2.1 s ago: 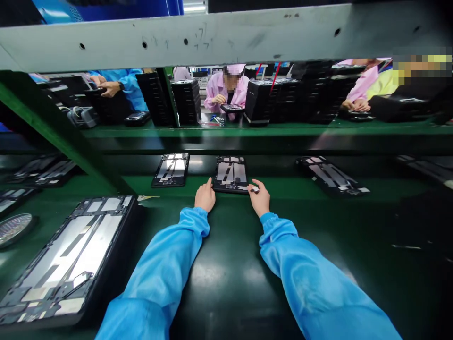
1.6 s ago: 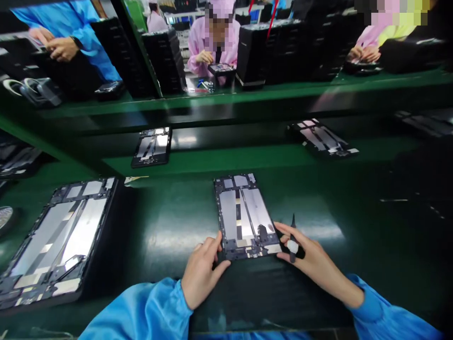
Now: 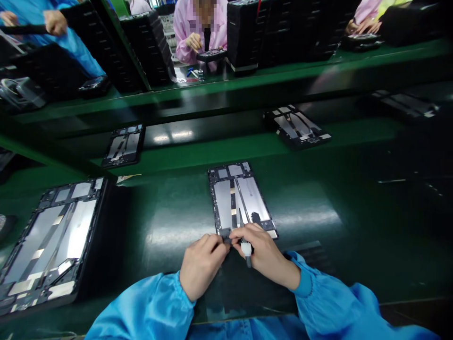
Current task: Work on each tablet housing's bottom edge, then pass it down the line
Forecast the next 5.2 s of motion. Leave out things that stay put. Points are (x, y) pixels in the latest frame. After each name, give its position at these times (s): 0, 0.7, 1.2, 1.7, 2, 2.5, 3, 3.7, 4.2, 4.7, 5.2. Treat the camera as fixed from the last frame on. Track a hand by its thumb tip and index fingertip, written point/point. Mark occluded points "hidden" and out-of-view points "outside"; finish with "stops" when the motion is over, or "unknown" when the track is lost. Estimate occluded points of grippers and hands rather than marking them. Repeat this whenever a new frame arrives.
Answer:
black tweezers with white tape: (246, 246) (247, 249) (266, 251) (272, 248) (266, 249) (260, 253) (264, 251) (248, 259) (243, 218) stops
left hand: (226, 250)/(228, 247) (217, 256)/(230, 246) (219, 253)/(232, 244) (219, 253)/(232, 244) (219, 253)/(232, 244) (217, 253)/(228, 247) (217, 268)/(228, 258) (221, 297)/(235, 293) (220, 255)/(226, 249) stops
right hand: (237, 241)/(230, 242) (238, 240)/(229, 240) (250, 246)/(240, 241) (254, 243)/(249, 245) (250, 245)/(245, 248) (246, 253)/(239, 250) (246, 252)/(244, 251) (234, 261)/(240, 269) (229, 223)/(235, 225) stops

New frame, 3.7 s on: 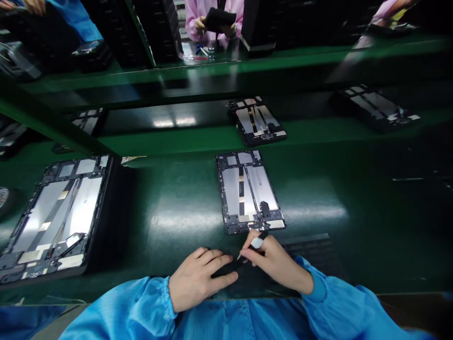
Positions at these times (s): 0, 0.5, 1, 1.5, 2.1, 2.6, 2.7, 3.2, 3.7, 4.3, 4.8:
open tablet housing: (248, 192) (246, 190) (246, 189) (245, 189) (245, 189) (245, 189) (245, 189) (246, 190) (267, 160) (233, 115) (233, 115)
open tablet housing: (256, 120) (256, 120) (256, 120) (256, 120) (256, 120) (256, 120) (256, 120) (256, 120) (256, 120) (195, 120) (216, 143)
black tweezers with white tape: (255, 245) (252, 204) (250, 204) (251, 205) (268, 210) (267, 209) (267, 209) (275, 208) (323, 200) (284, 190) (289, 194)
left hand: (225, 277)/(238, 274) (226, 239)/(232, 234) (226, 238)/(233, 234) (226, 238)/(233, 233) (224, 237)/(236, 231) (223, 236)/(239, 230) (222, 235)/(238, 229) (231, 238)/(239, 230) (263, 191)/(267, 185) (185, 120)/(178, 117) unknown
right hand: (240, 245)/(246, 253) (237, 209)/(243, 211) (236, 210)/(242, 213) (237, 210)/(242, 214) (255, 211)/(259, 218) (253, 211)/(256, 216) (253, 211)/(256, 216) (261, 203)/(265, 212) (307, 191)/(297, 192) (276, 185)/(266, 184) (282, 184)/(273, 174)

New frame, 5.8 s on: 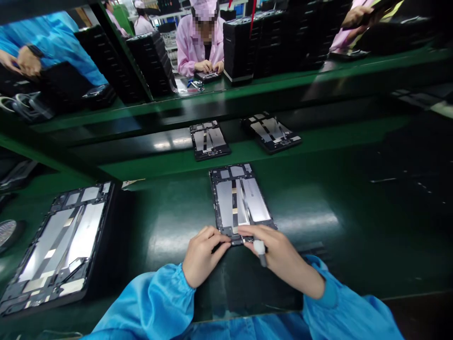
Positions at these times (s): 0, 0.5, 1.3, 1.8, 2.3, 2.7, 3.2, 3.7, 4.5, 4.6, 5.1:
black tweezers with white tape: (259, 246) (245, 242) (244, 242) (244, 241) (265, 248) (273, 246) (261, 257) (262, 255) (256, 221) (248, 216) (245, 215)
left hand: (229, 243)/(230, 241) (226, 248)/(230, 243) (221, 250)/(229, 243) (219, 251)/(233, 243) (221, 251)/(233, 242) (220, 251)/(232, 242) (220, 250)/(230, 243) (229, 291)/(237, 280) (226, 270)/(232, 262) (224, 256)/(228, 251) (222, 251)/(227, 246)
right hand: (250, 240)/(239, 229) (243, 238)/(226, 229) (249, 242)/(226, 227) (244, 239)/(227, 228) (251, 246)/(244, 244) (260, 242)/(253, 242) (248, 255)/(238, 252) (246, 258)/(247, 263) (239, 228)/(246, 233) (233, 223)/(241, 226) (230, 222)/(236, 226)

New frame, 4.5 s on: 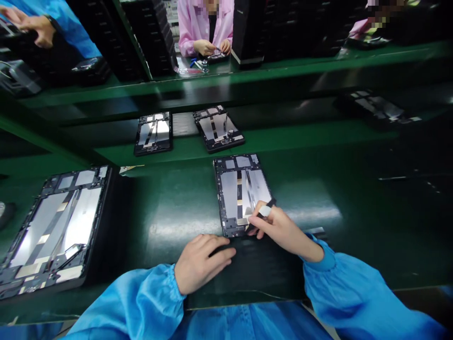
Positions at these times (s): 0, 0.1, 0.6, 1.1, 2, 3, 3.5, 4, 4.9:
open tablet housing: (243, 195) (243, 194) (243, 193) (243, 193) (246, 191) (246, 191) (241, 119) (184, 132) (184, 132)
open tablet housing: (219, 128) (219, 128) (219, 128) (219, 128) (219, 128) (219, 128) (219, 128) (232, 156) (252, 198)
black tweezers with white tape: (263, 213) (254, 208) (250, 207) (250, 207) (268, 213) (271, 211) (285, 205) (272, 201) (287, 223)
left hand: (229, 260)/(235, 253) (227, 247)/(232, 242) (226, 242)/(230, 237) (225, 242)/(231, 237) (222, 240)/(234, 235) (227, 242)/(236, 234) (236, 152)/(235, 145) unknown
right hand: (245, 220)/(250, 225) (239, 214)/(245, 218) (234, 213)/(240, 218) (235, 214)/(239, 216) (252, 215)/(256, 222) (255, 210)/(259, 218) (271, 201)/(269, 208) (260, 197)/(252, 194) (274, 235)/(272, 202)

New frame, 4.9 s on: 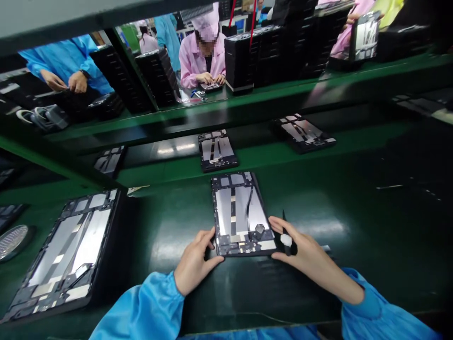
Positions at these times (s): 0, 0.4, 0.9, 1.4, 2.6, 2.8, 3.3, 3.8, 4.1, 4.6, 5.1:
black tweezers with white tape: (286, 238) (274, 255) (251, 248) (249, 250) (263, 255) (263, 256) (259, 273) (266, 232) (246, 220) stops
left hand: (218, 253)/(217, 223) (231, 253)/(230, 243) (231, 250)/(232, 250) (221, 256)/(235, 248) (222, 256)/(232, 250) (223, 255)/(233, 249) (231, 308)/(244, 304) (232, 289)/(240, 281) (225, 257)/(230, 252) (225, 257)/(231, 251) (221, 258)/(234, 250)
right hand: (275, 251)/(269, 216) (258, 245)/(249, 232) (243, 243)/(231, 238) (243, 243)/(230, 234) (251, 254)/(243, 252) (248, 254)/(242, 255) (243, 279)/(248, 283) (247, 240)/(254, 245) (232, 227)/(239, 228) stops

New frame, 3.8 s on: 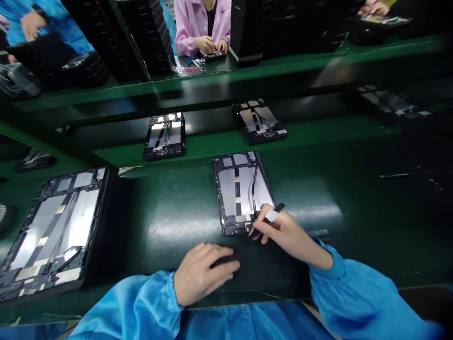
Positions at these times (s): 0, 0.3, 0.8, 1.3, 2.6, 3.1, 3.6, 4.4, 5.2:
open tablet housing: (243, 193) (242, 191) (242, 191) (241, 190) (244, 189) (245, 187) (246, 186) (249, 185) (245, 108)
open tablet housing: (259, 121) (259, 121) (259, 121) (259, 121) (259, 121) (259, 121) (259, 121) (259, 121) (191, 121)
black tweezers with white tape: (269, 217) (247, 204) (247, 205) (247, 205) (267, 210) (269, 211) (269, 211) (272, 211) (265, 207)
left hand: (231, 270)/(239, 263) (225, 241)/(230, 236) (224, 241)/(230, 235) (220, 241)/(233, 234) (223, 239)/(236, 230) (223, 240)/(236, 231) (222, 240)/(236, 232) (225, 240)/(235, 231) (191, 125)/(185, 122)
right hand: (249, 224)/(255, 230) (232, 212)/(239, 213) (232, 212)/(239, 214) (233, 211)/(239, 214) (252, 211)/(255, 218) (252, 212)/(255, 218) (252, 213)/(256, 218) (255, 212)/(260, 219) (254, 203)/(246, 202)

